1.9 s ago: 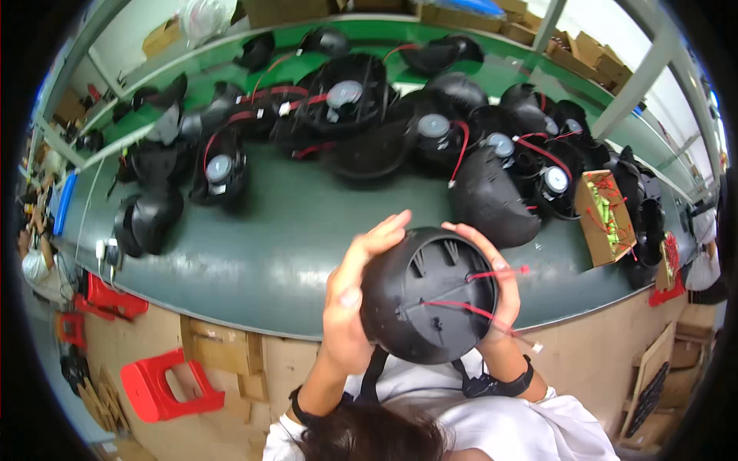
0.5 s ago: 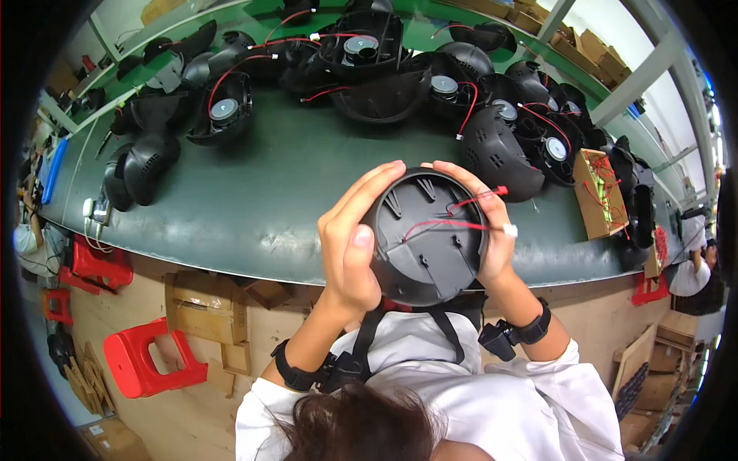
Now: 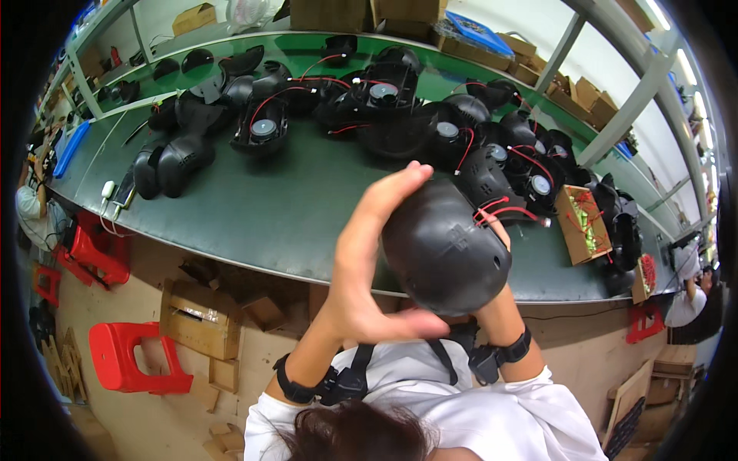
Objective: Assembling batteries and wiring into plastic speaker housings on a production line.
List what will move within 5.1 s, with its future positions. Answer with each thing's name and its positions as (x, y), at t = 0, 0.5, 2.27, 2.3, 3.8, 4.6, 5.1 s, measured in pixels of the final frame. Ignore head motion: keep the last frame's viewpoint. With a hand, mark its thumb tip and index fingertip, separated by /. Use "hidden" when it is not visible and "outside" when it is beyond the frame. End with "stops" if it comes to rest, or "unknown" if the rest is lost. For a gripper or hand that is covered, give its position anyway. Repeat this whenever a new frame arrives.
round black speaker housing with wires: (445, 248) (459, 268) (416, 242) (417, 237) (419, 217) (432, 219) (433, 223)
left hand: (445, 334)/(415, 173) (488, 318)/(472, 206) (447, 298)/(429, 195) (445, 293)/(427, 193) (434, 259)/(421, 180) (440, 255)/(429, 180) (452, 288)/(446, 195)
right hand: (478, 220)/(449, 207) (490, 247)/(450, 232) (422, 303)/(450, 189) (425, 297)/(447, 187) (433, 300)/(428, 216) (441, 300)/(453, 173) (443, 293)/(447, 210)

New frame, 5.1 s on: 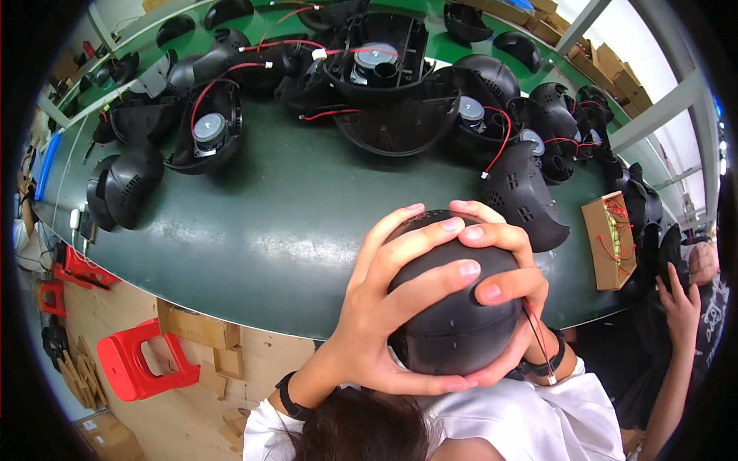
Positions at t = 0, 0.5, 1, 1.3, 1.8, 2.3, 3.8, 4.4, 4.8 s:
round black speaker housing with wires: (453, 295) (412, 254) (410, 227) (412, 245) (461, 264) (472, 257) (349, 230) (383, 195) hidden
left hand: (468, 375)/(479, 268) (452, 372)/(448, 208) (450, 364)/(435, 195) (449, 360)/(405, 193) (458, 357)/(421, 215) (463, 356)/(456, 206) (344, 283)/(339, 234) (403, 302)/(420, 272) (382, 275)/(387, 248)
right hand: (456, 375)/(478, 294) (461, 374)/(499, 298) (479, 371)/(488, 254) (475, 390)/(445, 236) (468, 342)/(450, 262) (492, 325)/(469, 265) (583, 191)/(594, 117) (639, 123)/(639, 112) (652, 161)/(656, 153)

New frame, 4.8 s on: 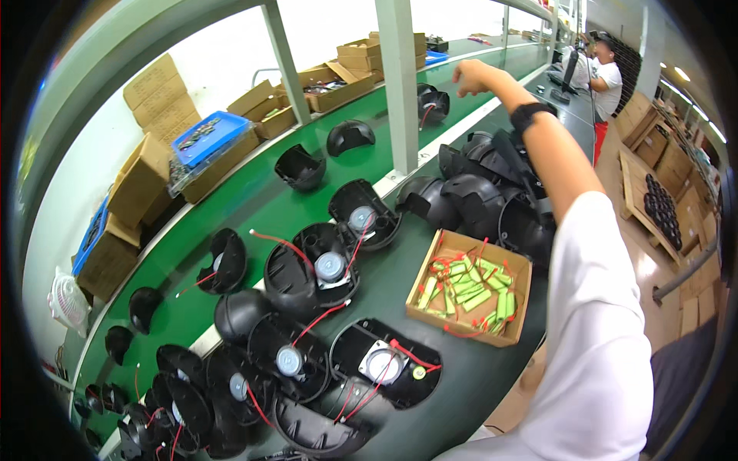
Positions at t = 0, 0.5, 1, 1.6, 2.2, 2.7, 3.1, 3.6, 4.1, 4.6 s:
black shell with speaker and red wire: (432, 111) (442, 106) (455, 120) (404, 340) (360, 361) (332, 372) (348, 350) (363, 305) stops
black domed plastic shell: (426, 92) (426, 92) (426, 92) (426, 92) (444, 98) (467, 110) (482, 123) stops
black domed plastic shell: (349, 137) (349, 137) (349, 137) (349, 137) (349, 137) (349, 137) (349, 137) (430, 88) (470, 87) (470, 87)
black domed plastic shell: (300, 167) (300, 167) (300, 167) (300, 167) (300, 167) (300, 167) (300, 167) (300, 167) (300, 167) (417, 139)
left hand: outside outside outside (403, 314)/(371, 323) (350, 371)/(309, 353) (341, 379)/(296, 373) (344, 361)/(300, 372) (320, 368)/(304, 373) (317, 382)/(301, 385) (338, 412)/(316, 411)
right hand: (461, 99)/(457, 83) (453, 122)/(444, 106) (461, 121)/(458, 121) (541, 185)/(468, 188) (445, 104)/(458, 107) (477, 119)/(474, 121) (449, 125)/(435, 112) (452, 116)/(427, 97) (432, 131)/(412, 114) (435, 141)/(436, 137)

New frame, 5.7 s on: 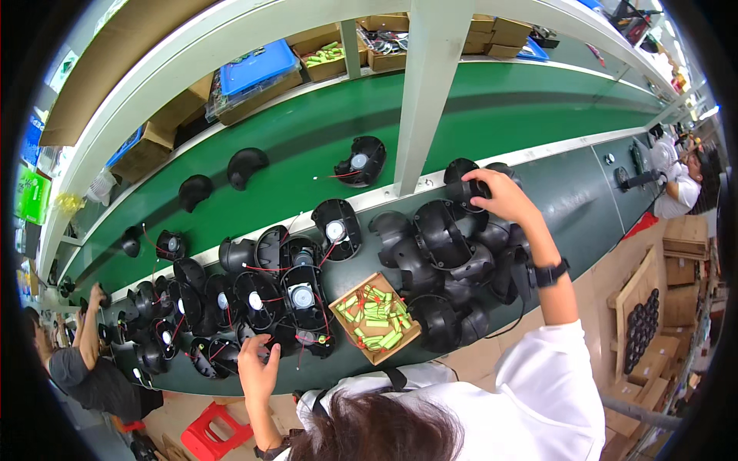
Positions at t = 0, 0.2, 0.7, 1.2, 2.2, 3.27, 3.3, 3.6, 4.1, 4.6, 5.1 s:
black shell with speaker and red wire: (362, 161) (362, 161) (362, 161) (383, 158) (260, 300) stops
black domed plastic shell: (246, 166) (246, 166) (246, 166) (246, 166) (246, 166) (236, 150) (236, 150) (233, 146) (342, 236) (494, 194) (494, 196)
black domed plastic shell: (195, 191) (195, 191) (195, 191) (195, 191) (195, 191) (188, 178) (185, 177) (200, 174) (284, 224) (479, 197) (471, 205)
black shell with speaker and red wire: (171, 245) (171, 245) (171, 245) (171, 245) (171, 245) (223, 226) (222, 227) (226, 224) (226, 222) (182, 263) (172, 326)
left hand: (277, 348)/(268, 339) (276, 349)/(268, 341) (282, 344)/(273, 335) (271, 395)/(265, 392) (249, 369)/(242, 346) (225, 246)/(223, 230) (224, 246)/(223, 232) (225, 240)/(223, 232) (221, 239)/(218, 227) (183, 285)/(174, 275) (177, 346)/(168, 337)
right hand: (470, 198)/(469, 181) (472, 219)/(468, 208) (385, 226)/(377, 195) (380, 160)/(384, 150) (269, 132)/(286, 109) (256, 177)/(242, 153) (254, 177)/(242, 151) (269, 178)/(257, 146) (385, 255)/(387, 193) (501, 223)/(522, 187) (507, 195)/(520, 162)

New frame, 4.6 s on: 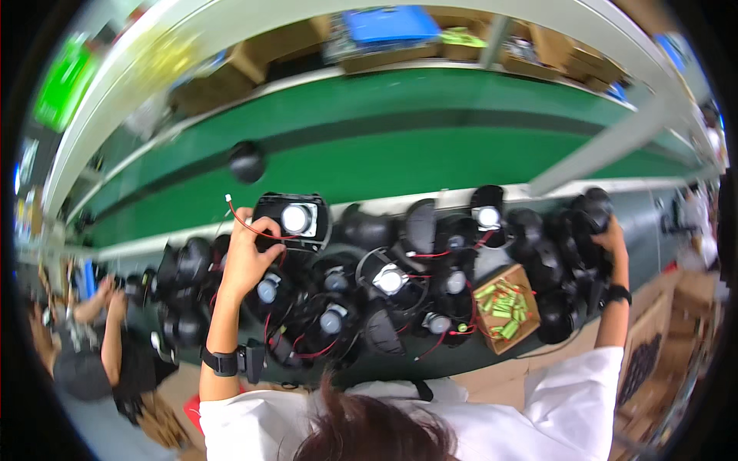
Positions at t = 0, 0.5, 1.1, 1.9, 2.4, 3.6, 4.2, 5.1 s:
black shell with speaker and red wire: (292, 221) (243, 300) (239, 304) (239, 304) (239, 304) hidden hidden hidden
black domed shell with vent slots: (247, 161) (247, 161) (273, 155) (310, 203) (449, 369) (418, 379) (533, 251) (530, 277)
left hand: (277, 249)/(270, 235) (241, 325)/(231, 313) (240, 337)/(211, 310) (351, 445)/(350, 442) (317, 424)/(319, 422) unknown
right hand: (590, 238)/(608, 211) (609, 216)/(619, 191) (269, 158)/(286, 136) (332, 199)/(325, 162) (485, 393)/(477, 351) (429, 392)/(435, 374) (526, 262)/(553, 244) (433, 325)/(437, 319)

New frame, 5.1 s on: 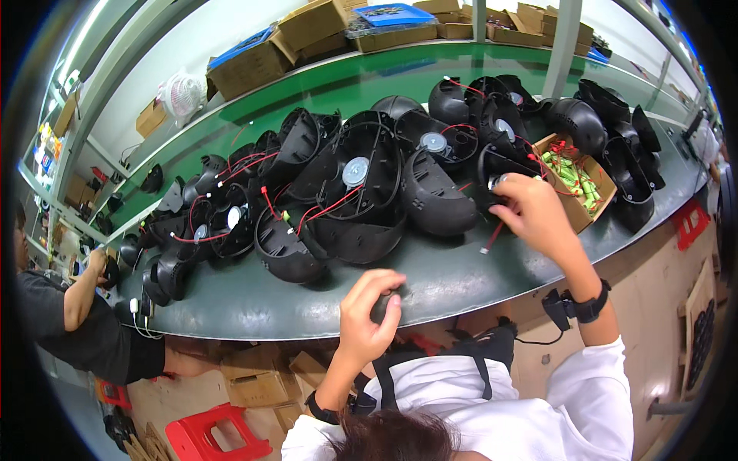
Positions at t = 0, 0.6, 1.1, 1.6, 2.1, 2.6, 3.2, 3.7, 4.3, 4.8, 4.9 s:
black domed shell with vent slots: (575, 123) (575, 123) (575, 123) (575, 123) (575, 123) (575, 123) (575, 123) (575, 123) (575, 123) (573, 109) (562, 174)
black speaker shell with green battery: (505, 182) (477, 283) (423, 297) (431, 288) (426, 289) (430, 293) (452, 298) (452, 301) (440, 295) stops
left hand: (391, 296)/(398, 280) (494, 345)/(477, 275) (455, 358)/(435, 311) (445, 344)/(433, 297) (429, 309)/(437, 277) (422, 313)/(439, 281) (435, 314)/(462, 281) (428, 312)/(454, 279) (424, 310)/(431, 276) (433, 306)/(446, 271) (433, 306)/(447, 270)
right hand: (497, 211)/(500, 196) (500, 334)/(490, 321) (468, 314)/(465, 295) (475, 313)/(479, 296) (472, 255)/(479, 219) (468, 299)/(462, 285) (468, 277)/(452, 245) (458, 278)/(450, 247) (594, 136)/(601, 107) (581, 160)/(586, 92) (573, 203)/(576, 141)

